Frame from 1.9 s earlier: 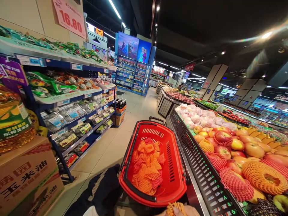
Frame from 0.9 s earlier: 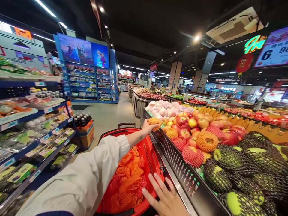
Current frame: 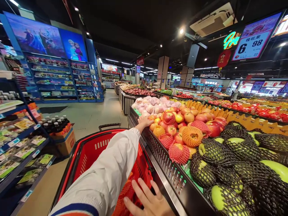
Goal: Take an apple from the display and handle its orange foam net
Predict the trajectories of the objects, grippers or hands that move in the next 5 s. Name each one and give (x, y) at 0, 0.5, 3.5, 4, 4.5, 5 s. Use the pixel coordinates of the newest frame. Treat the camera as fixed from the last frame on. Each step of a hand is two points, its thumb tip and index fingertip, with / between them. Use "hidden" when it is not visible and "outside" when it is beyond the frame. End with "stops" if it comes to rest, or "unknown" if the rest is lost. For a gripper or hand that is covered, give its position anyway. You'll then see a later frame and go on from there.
apple wrapped in orange foam net: (151, 119) hidden (144, 122) stops
red-yellow apple: hidden hidden (143, 210) outside outside outside
orange foam net: hidden hidden hidden (117, 199) outside outside
left hand: (155, 121)/(148, 118) (155, 123)/(158, 122) (130, 168)/(127, 168) (108, 204)/(117, 194) outside outside
right hand: (131, 205)/(125, 198) (132, 207)/(125, 199) outside/(136, 197) outside/(130, 196) outside outside

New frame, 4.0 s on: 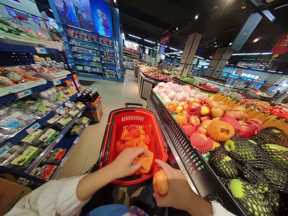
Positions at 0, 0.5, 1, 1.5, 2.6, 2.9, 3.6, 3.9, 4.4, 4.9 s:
red-yellow apple: (160, 182) (153, 211) (157, 188) (153, 183) (147, 178) (148, 179) (150, 188) (147, 174) (147, 180) (150, 181)
orange foam net: (145, 161) (151, 180) (146, 179) (148, 172) (159, 181) (159, 182) (155, 177) (155, 173) (148, 179) (152, 180)
left hand: (139, 162)/(145, 158) (147, 184)/(150, 186) (148, 184)/(148, 182) (154, 196)/(150, 172) (152, 194)/(152, 168) (151, 193)/(151, 167) (145, 203)/(157, 177) (147, 185)/(147, 164) (150, 195)/(146, 168) (155, 201)/(151, 170)
right hand: (158, 198)/(154, 162) outside/(143, 198) (151, 205)/(151, 177) (153, 203)/(152, 168) (164, 182)/(157, 182) (164, 185)/(159, 185) (162, 184)/(155, 179) (164, 181)/(160, 178) (148, 199)/(150, 190) (145, 202)/(154, 173)

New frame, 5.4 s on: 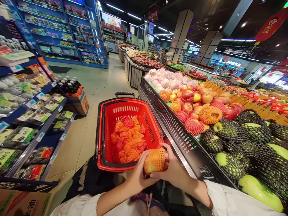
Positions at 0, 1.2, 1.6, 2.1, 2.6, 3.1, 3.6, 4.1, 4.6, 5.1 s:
red-yellow apple: (155, 162) (154, 165) (158, 157) (156, 162) (158, 161) (156, 164) (153, 169) (147, 172) (140, 176) hidden
orange foam net: (156, 160) (154, 164) (158, 155) (156, 160) (158, 162) (156, 162) (153, 169) (147, 172) (140, 176) (141, 179)
left hand: (156, 177)/(150, 152) (140, 166)/(146, 163) (147, 161)/(148, 161) (147, 167)/(144, 176) (144, 162)/(147, 157) (146, 166)/(147, 165) (147, 160)/(153, 168) unknown
right hand: (151, 177)/(159, 146) (150, 173)/(152, 157) (156, 159)/(162, 152) (153, 164)/(160, 155) (155, 161)/(162, 154) (153, 166)/(161, 156) (152, 178)/(156, 160) (153, 180)/(149, 160) (152, 172)/(151, 170) (153, 183)/(153, 175)

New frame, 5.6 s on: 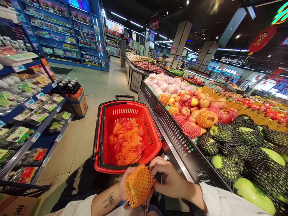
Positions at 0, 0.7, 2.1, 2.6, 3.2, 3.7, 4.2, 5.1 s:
red-yellow apple: hidden (164, 100) (169, 103) stops
orange foam net: (140, 185) (164, 99) (169, 103) stops
orange foam net: hidden hidden hidden hidden hidden (166, 142) (168, 142) (157, 155)
right hand: (156, 183)/(154, 181) (157, 184)/(155, 173) (159, 175)/(159, 169) (159, 176)/(159, 170) (158, 173)/(158, 167) (163, 144)/(169, 131) (165, 143)/(169, 135) (153, 168)/(157, 167)

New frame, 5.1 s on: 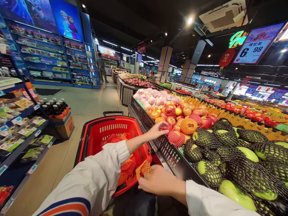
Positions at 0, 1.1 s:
left hand: (170, 132)/(168, 127) (183, 120)/(180, 108)

